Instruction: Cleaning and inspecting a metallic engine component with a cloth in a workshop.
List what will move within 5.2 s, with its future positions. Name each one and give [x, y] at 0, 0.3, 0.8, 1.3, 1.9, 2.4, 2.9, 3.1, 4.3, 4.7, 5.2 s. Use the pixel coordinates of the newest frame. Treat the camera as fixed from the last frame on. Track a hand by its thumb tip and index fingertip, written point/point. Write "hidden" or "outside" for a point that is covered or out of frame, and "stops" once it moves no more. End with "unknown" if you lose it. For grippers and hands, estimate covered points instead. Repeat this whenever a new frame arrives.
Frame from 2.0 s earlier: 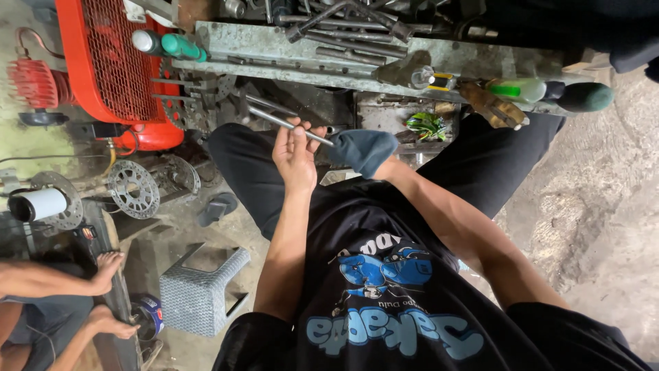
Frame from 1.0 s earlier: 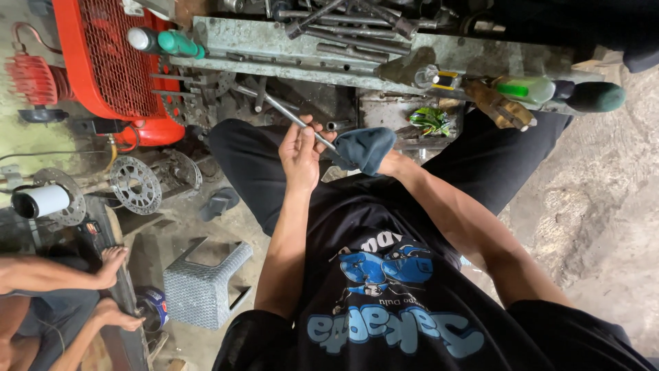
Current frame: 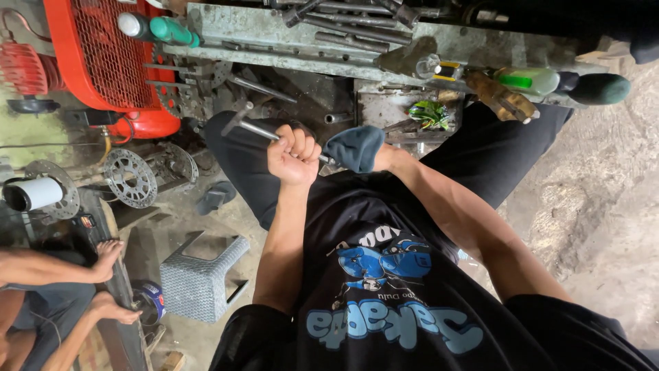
metal T-handle socket wrench: [286, 141] [293, 145] [293, 143] [292, 141] [297, 142] [285, 138] [285, 137] [285, 137] [300, 146] [298, 137] [296, 138]
dark blue-grey cloth: [354, 148] [356, 152] [357, 149] [359, 147] [355, 149] [354, 149] [354, 155] [353, 159] [355, 148] [362, 132] [358, 132]
left hand: [283, 140]/[286, 151] [288, 142]/[289, 152] [294, 141]/[291, 149] [290, 138]/[290, 147] [300, 137]/[297, 148] [271, 132]/[278, 144] [279, 134]/[281, 145] [277, 132]/[281, 144] [326, 147]/[312, 156] [306, 121]/[300, 139] [281, 128]/[281, 146]
right hand: [338, 156]/[339, 159] [332, 160]/[343, 169] [331, 163]/[334, 173] [331, 165]/[335, 159] [340, 152]/[338, 151] [328, 161]/[327, 162] [331, 165]/[333, 160] [342, 172]/[331, 164] [336, 166]/[337, 160] [343, 133]/[339, 124] [339, 142]/[332, 124]

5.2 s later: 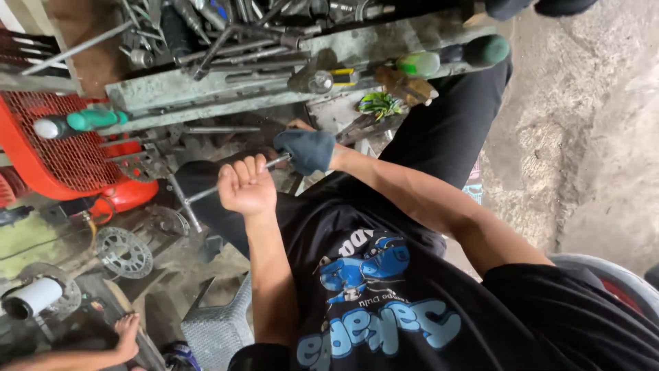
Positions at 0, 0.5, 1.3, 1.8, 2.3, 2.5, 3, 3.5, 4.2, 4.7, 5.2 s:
metal T-handle socket wrench: [245, 176] [237, 179] [279, 177] [233, 180] [252, 157] [268, 154] [275, 156] [290, 163] [277, 165] [278, 165] [274, 162]
dark blue-grey cloth: [307, 149] [309, 155] [308, 166] [263, 180] [279, 163] [298, 155] [312, 163] [319, 152] [318, 145] [289, 155] [283, 166]
left hand: [226, 172]/[235, 187] [220, 179]/[231, 191] [270, 171]/[273, 168] [502, 162]/[499, 140] [496, 129]/[511, 109] [488, 190]/[490, 178] [272, 190]/[256, 180] [306, 163]/[290, 150] [267, 158]/[269, 151] [279, 154]/[279, 152] [275, 150]/[280, 152]
right hand: [293, 164]/[280, 150] [296, 174]/[289, 168] [305, 174]/[294, 167] [395, 113]/[374, 114] [318, 132]/[301, 130] [311, 154]/[298, 152] [310, 171]/[301, 165] [309, 160]/[306, 151] [337, 117]/[314, 121] [269, 164]/[272, 158] [296, 164]/[286, 156]

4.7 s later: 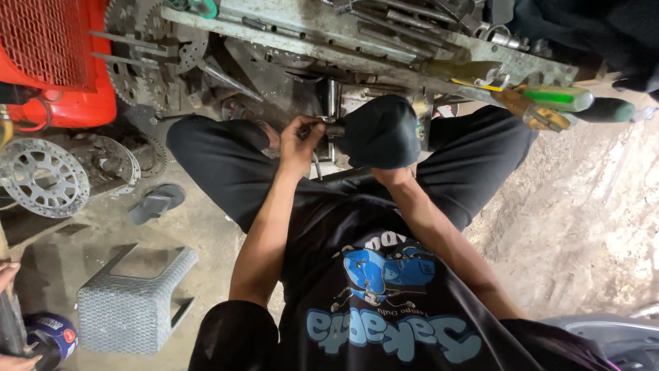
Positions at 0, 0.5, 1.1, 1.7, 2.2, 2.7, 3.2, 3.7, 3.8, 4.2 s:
metal T-handle socket wrench: [317, 139] [319, 133] [318, 129] [318, 136] [331, 146] [328, 142] [330, 137] [341, 144] [340, 142] [346, 134]
dark blue-grey cloth: [380, 132] [349, 141] [360, 139] [382, 141] [398, 139] [390, 132] [363, 134] [365, 147] [362, 145] [370, 140]
left hand: [324, 127]/[323, 125] [330, 121]/[328, 126] [336, 127]/[328, 119] [317, 131]/[313, 124] [349, 148]/[353, 136] [332, 124]/[331, 114] [345, 128]/[331, 118] [337, 130]/[347, 119] [337, 131]/[346, 117] [363, 136]/[346, 106]
right hand: [353, 132]/[357, 127] [355, 144]/[367, 131] [367, 129]/[385, 86] [403, 129]/[399, 93] [405, 108]/[388, 94] [423, 114]/[403, 102] [362, 136]/[354, 122] [361, 165]/[356, 144] [360, 159]/[358, 143] [354, 147]/[352, 136]

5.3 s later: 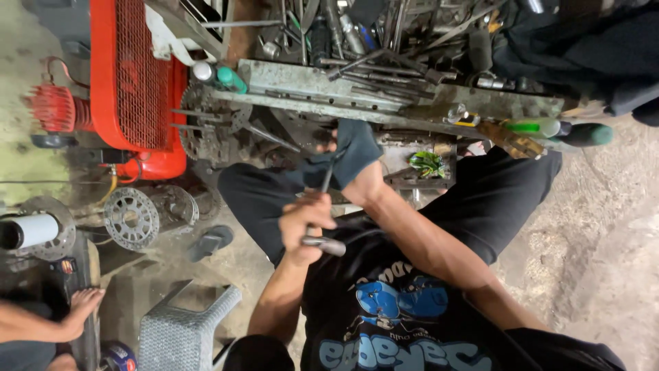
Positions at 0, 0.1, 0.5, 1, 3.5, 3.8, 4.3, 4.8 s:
metal T-handle socket wrench: [324, 191] [309, 187] [279, 177] [318, 175] [330, 138] [331, 143] [307, 137] [311, 144]
dark blue-grey cloth: [352, 153] [351, 152] [344, 170] [363, 181] hidden [377, 125] [379, 134] [364, 146]
left hand: [322, 254]/[332, 231] [259, 231]/[286, 216] [187, 203]/[225, 194] [306, 191]/[306, 169] [326, 154]/[321, 148] [328, 156]/[327, 154] [300, 149]/[302, 147] [302, 154]/[311, 163]
right hand: [354, 130]/[337, 135] [350, 132]/[339, 139] [325, 156]/[332, 147] [350, 186]/[345, 173] unknown

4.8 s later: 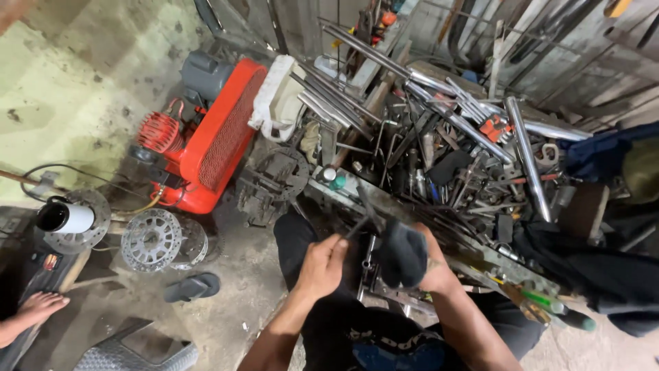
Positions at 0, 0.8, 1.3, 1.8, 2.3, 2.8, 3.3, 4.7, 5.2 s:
metal T-handle socket wrench: [350, 233] [376, 262] [382, 269] [373, 270] [353, 237] [357, 251] [356, 258] [362, 257] [359, 245]
dark blue-grey cloth: [402, 254] [416, 242] [423, 259] [409, 279] [393, 254] [399, 243] [408, 264] [407, 251] [404, 250]
left hand: [341, 237]/[342, 247] [365, 263]/[362, 268] [367, 272]/[365, 286] [364, 280]/[365, 286] [354, 244]/[343, 255] [349, 257]/[337, 258] [355, 265]/[341, 264] [361, 260]/[347, 257] [358, 249]/[348, 247]
right hand: [393, 250]/[392, 247] [408, 225]/[408, 234] [420, 237]/[411, 250] [418, 240]/[414, 249] [384, 240]/[386, 238] [392, 261]/[389, 237] [398, 261]/[396, 242] [402, 222]/[393, 235] [398, 233]/[393, 233]

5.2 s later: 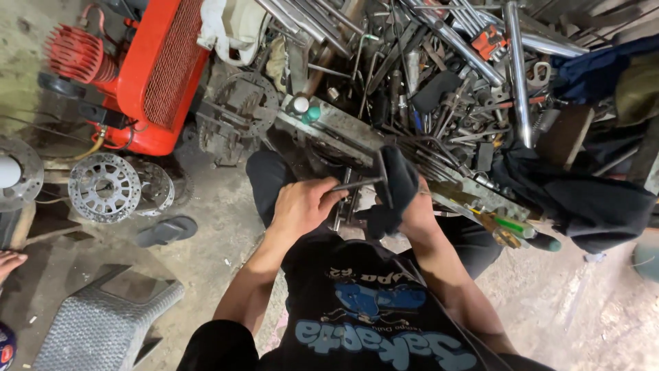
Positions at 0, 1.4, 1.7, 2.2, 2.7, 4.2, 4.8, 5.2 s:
metal T-handle socket wrench: [345, 187] [362, 179] [362, 186] [358, 187] [335, 177] [570, 18] [453, 110] [452, 106]
dark blue-grey cloth: [394, 189] [384, 190] [370, 208] [360, 207] [350, 205] [376, 186] [383, 188] [386, 183]
left hand: [344, 191]/[333, 189] [351, 192]/[352, 195] [353, 175]/[351, 153] [364, 197]/[340, 206] [298, 166]/[283, 190] outside/[543, 4] [426, 135]/[425, 123] [416, 141]/[422, 116]
right hand: [389, 171]/[382, 170] [362, 199]/[371, 164] [361, 208]/[359, 190] [353, 210]/[358, 187] [349, 205]/[355, 189] [376, 191]/[371, 187] [384, 188]/[380, 180] [386, 182]/[382, 172]

